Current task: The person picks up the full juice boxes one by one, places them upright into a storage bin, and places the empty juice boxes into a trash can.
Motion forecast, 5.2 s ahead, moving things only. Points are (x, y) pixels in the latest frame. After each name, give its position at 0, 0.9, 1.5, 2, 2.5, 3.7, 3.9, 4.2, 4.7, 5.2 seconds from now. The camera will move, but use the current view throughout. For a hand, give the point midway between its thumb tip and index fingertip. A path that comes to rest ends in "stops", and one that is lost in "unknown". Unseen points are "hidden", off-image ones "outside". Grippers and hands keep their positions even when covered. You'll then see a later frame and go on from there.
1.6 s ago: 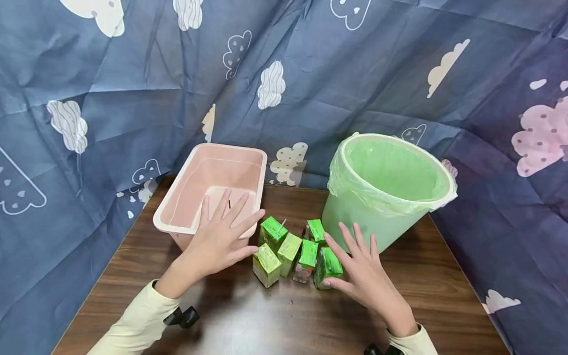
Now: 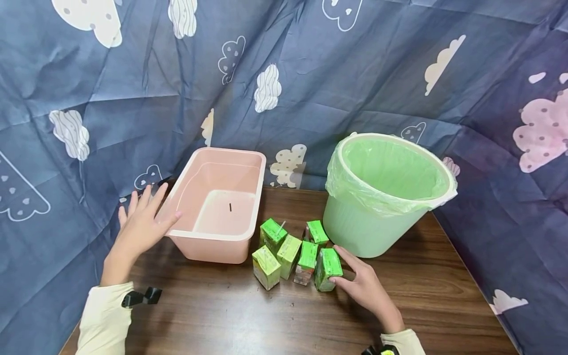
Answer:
green juice box: (328, 269) (342, 254) (326, 231) (297, 206) (260, 179) (219, 167) (213, 167) (215, 169) (208, 183) (212, 186)
right hand: (341, 263) (359, 253) (349, 231) (319, 203) (276, 177) (227, 156) (224, 154) (225, 155) (217, 174) (225, 179)

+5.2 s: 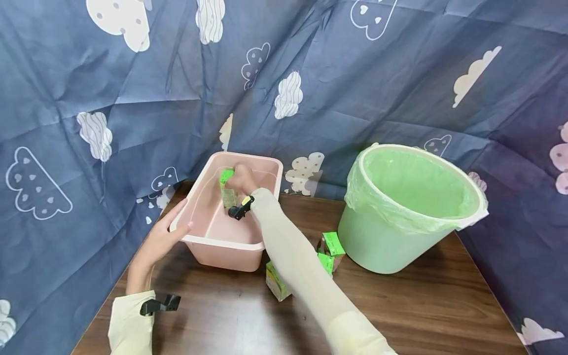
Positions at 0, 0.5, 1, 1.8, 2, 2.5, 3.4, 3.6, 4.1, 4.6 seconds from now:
right hand: (241, 183) (238, 186) (236, 188) (232, 162) (242, 160) (291, 163) (344, 233) (345, 241) (346, 246) (346, 246)

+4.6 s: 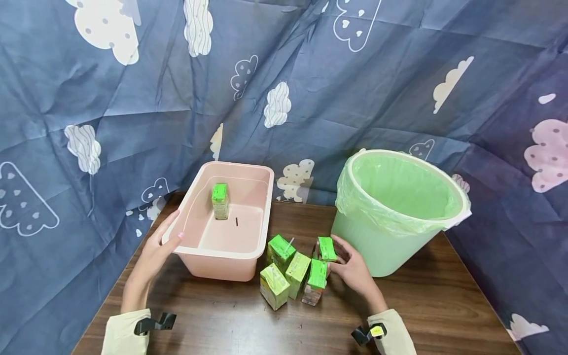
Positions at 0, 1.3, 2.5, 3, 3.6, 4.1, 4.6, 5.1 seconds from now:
green-topped red juice box: (324, 252) (292, 211) (199, 209) (193, 217) (204, 216) (208, 215) (213, 218) (214, 219)
right hand: (338, 250) (311, 203) (209, 199) (200, 208) (216, 208) (221, 208) (225, 212) (225, 213)

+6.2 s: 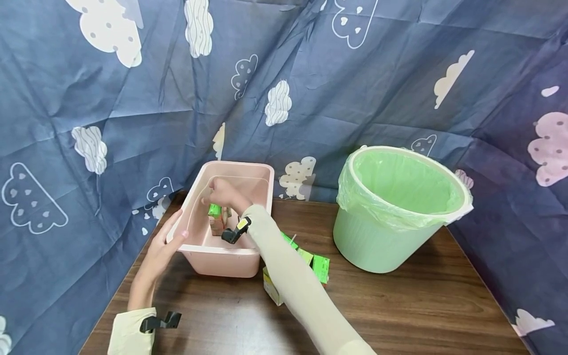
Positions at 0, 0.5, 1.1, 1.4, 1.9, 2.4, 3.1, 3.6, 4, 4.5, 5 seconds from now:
green-topped red juice box: (320, 271) (320, 271) (320, 271) (320, 271) (320, 271) (318, 278) (321, 278) (327, 258) (330, 252) (312, 234) (249, 204)
right hand: (217, 198) (211, 184) (272, 201) (324, 229) (341, 244) (327, 272) (328, 268) (344, 246) (350, 242) (340, 215) (279, 179)

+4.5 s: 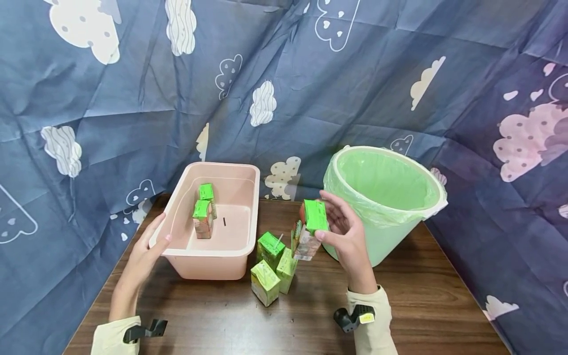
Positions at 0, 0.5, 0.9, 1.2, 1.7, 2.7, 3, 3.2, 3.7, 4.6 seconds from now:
green-topped red juice box: (310, 229) (251, 202) (220, 197) (208, 199) (197, 216) (188, 231) (189, 233) (190, 233) (192, 236) (191, 238)
right hand: (327, 213) (267, 179) (232, 173) (216, 176) (206, 204) (198, 230) (198, 235) (199, 236) (200, 238) (188, 213)

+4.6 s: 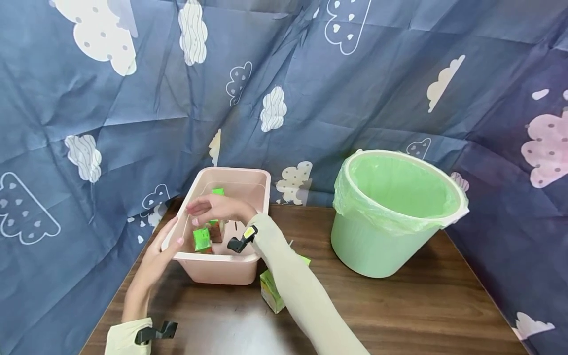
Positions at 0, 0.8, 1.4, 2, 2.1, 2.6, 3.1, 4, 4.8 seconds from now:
left hand: (189, 227) (188, 228) (188, 226) (188, 227) (188, 226) (188, 226) (171, 230) (280, 287) (284, 282)
right hand: (199, 217) (260, 197) (394, 183) (462, 200) stops

